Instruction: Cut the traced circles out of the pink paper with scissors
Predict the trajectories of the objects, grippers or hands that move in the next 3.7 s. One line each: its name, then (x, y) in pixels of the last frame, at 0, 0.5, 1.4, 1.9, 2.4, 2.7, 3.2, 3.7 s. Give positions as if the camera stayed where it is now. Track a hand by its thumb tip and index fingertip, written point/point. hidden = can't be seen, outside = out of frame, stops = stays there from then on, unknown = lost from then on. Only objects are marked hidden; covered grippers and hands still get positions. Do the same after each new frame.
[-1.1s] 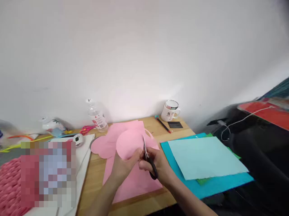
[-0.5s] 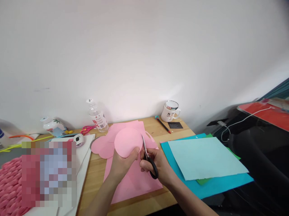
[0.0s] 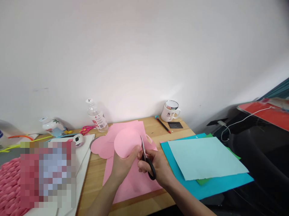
left hand: (138, 147)/(136, 149) (140, 149)/(139, 148) (136, 148)/(133, 145) (139, 149)/(138, 145) (140, 149)/(140, 148) (138, 148)/(138, 149) (137, 147)/(134, 156) (138, 149)/(137, 144)
right hand: (136, 166)/(140, 162) (135, 165)/(142, 162) (139, 164)/(144, 167) (135, 168)/(142, 162) (136, 167)/(143, 162) (136, 164)/(142, 163) (137, 164)/(144, 166) (137, 166)/(142, 160)

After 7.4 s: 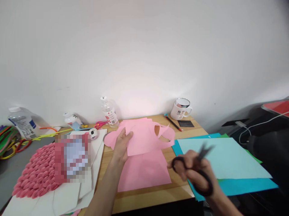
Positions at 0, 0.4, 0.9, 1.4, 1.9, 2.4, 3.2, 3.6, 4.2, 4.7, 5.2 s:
black-handled scissors: hidden (166, 159) (162, 156) (155, 164) (155, 161) (158, 156) (159, 155) stops
pink paper sheet with traced circles: (142, 137) (141, 136) (137, 133) (137, 135) (137, 135) (138, 135) (139, 135) (139, 135) (141, 136) stops
left hand: (135, 132)/(133, 125) (138, 136)/(134, 126) (140, 138)/(139, 133) (146, 138)/(145, 139) (144, 139)/(142, 138) (149, 142)/(145, 139) (149, 143)/(145, 137) (149, 143)/(146, 138) (150, 145)/(146, 137) (150, 144)/(147, 138) (152, 144)/(148, 138)

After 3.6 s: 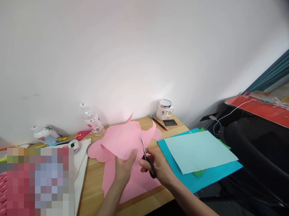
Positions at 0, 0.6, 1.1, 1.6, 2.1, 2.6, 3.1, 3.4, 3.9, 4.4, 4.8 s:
right hand: (137, 162)/(142, 159) (138, 164)/(140, 149) (139, 160)/(143, 157) (140, 158)/(141, 153) (140, 160)/(140, 148) (140, 159)/(142, 151) (141, 158)/(144, 154) (141, 157)/(144, 153) (140, 161)/(141, 145) (139, 159)/(140, 146) (140, 159)/(140, 151)

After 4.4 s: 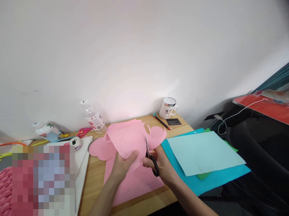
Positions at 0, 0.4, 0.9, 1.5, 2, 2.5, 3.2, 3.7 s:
right hand: (141, 159)/(142, 146) (142, 159)/(142, 151) (142, 163)/(146, 158) (143, 161)/(145, 156) (142, 161)/(146, 160) (143, 162)/(145, 157) (144, 164)/(146, 143) (144, 163)/(146, 143)

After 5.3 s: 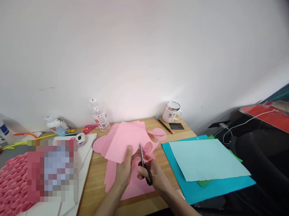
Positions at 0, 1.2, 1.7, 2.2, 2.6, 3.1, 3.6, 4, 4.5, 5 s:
black-handled scissors: (144, 165) (149, 160) (149, 159) (149, 158) (149, 158) (148, 158) (147, 159) (147, 157) (149, 157) (149, 157)
pink paper sheet with traced circles: hidden hidden (132, 146) (132, 146) (132, 146) (131, 144) (131, 143) (132, 139) (135, 138) (135, 138)
right hand: (135, 169)/(138, 161) (138, 164)/(145, 164) (137, 161)/(145, 164) (137, 159)/(143, 163) (138, 159)/(142, 163) (137, 160)/(142, 165) (136, 161)/(142, 166) (137, 159)/(140, 157) (138, 159)/(144, 163) (138, 158)/(142, 163)

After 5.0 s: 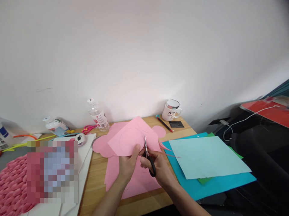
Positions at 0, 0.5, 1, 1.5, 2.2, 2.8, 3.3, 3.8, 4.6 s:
left hand: (141, 145)/(139, 147) (140, 146)/(138, 146) (138, 143)/(136, 142) (140, 144)/(143, 145) (140, 146)/(140, 139) (140, 146)/(141, 141) (140, 147)/(140, 148) (139, 144)/(139, 142) (142, 146)/(144, 150)
right hand: (137, 158)/(141, 162) (136, 159)/(140, 160) (139, 157)/(142, 162) (138, 158)/(139, 158) (139, 161)/(146, 160) (140, 161)/(144, 159) (141, 160)/(142, 157) (140, 158)/(142, 160) (141, 160)/(140, 156)

